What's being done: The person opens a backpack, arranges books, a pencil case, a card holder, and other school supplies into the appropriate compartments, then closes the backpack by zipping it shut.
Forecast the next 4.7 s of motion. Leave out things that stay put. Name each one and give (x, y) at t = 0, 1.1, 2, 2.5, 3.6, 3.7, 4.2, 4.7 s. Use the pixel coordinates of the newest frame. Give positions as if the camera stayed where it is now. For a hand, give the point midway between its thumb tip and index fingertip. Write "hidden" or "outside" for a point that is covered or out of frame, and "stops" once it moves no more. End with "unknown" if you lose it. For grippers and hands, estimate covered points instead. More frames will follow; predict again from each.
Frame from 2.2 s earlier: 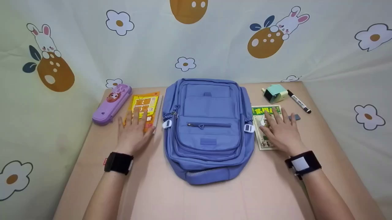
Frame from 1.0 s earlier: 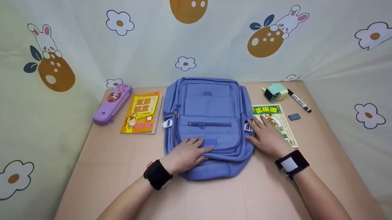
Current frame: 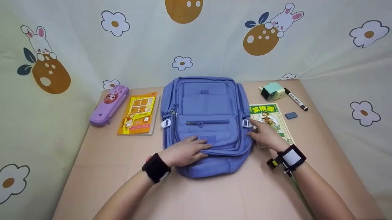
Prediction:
left hand: (208, 152) (241, 149) (235, 142) (236, 141) (242, 147) (243, 152) (237, 147) (237, 147)
right hand: (246, 127) (248, 122) (246, 125) (249, 122) (251, 133) (251, 133) (253, 136) (254, 144)

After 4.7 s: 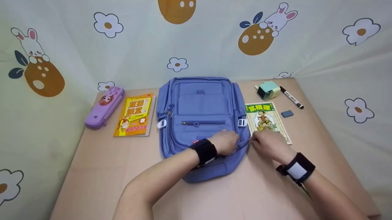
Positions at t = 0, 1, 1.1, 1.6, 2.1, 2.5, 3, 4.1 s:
left hand: (233, 147) (219, 159) (217, 157) (216, 151) (216, 151) (216, 151) (215, 157) (198, 157)
right hand: (250, 143) (248, 147) (249, 148) (249, 151) (243, 157) (237, 159) (236, 158) (231, 163)

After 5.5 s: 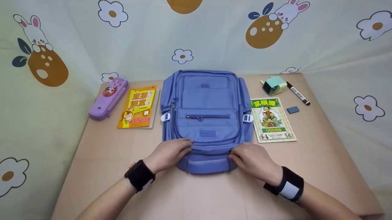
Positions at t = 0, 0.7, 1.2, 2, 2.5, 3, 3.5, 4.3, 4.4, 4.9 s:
left hand: (190, 148) (192, 149) (192, 149) (193, 149) (202, 166) (198, 161) (186, 164) (180, 164) stops
right hand: (229, 159) (213, 162) (206, 163) (217, 151) (217, 150) (217, 151) (217, 150) (206, 153) (202, 155) (194, 153)

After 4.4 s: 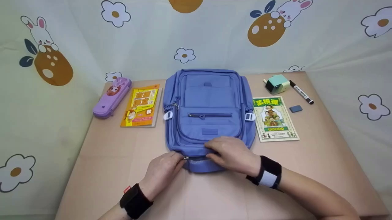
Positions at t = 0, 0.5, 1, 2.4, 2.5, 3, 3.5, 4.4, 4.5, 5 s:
left hand: (182, 162) (181, 162) (174, 159) (161, 151) (161, 151) (158, 141) (159, 136) (158, 130) (158, 127) (159, 117)
right hand: (202, 153) (195, 152) (198, 152) (188, 154) (189, 154) (190, 155) (183, 155) (182, 152) stops

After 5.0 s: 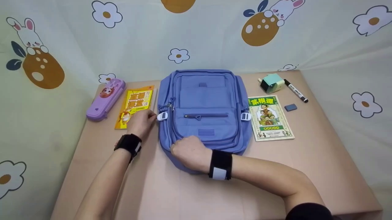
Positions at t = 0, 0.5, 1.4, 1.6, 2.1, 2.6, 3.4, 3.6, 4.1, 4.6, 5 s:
left hand: (154, 119) (155, 118) (171, 130) (178, 146) (179, 141) (176, 117) (179, 112) stops
right hand: (177, 154) (179, 155) (226, 150) (231, 147) (233, 132) (237, 114) (275, 129) (274, 131) (274, 129) (275, 126) (285, 119)

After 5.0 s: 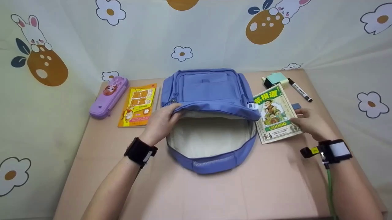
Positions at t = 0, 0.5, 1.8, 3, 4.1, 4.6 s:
green and cream illustrated book: (275, 114) (285, 112) (217, 127) (209, 128) stops
right hand: (289, 118) (299, 118) (231, 128) (233, 130) (242, 112) (244, 111)

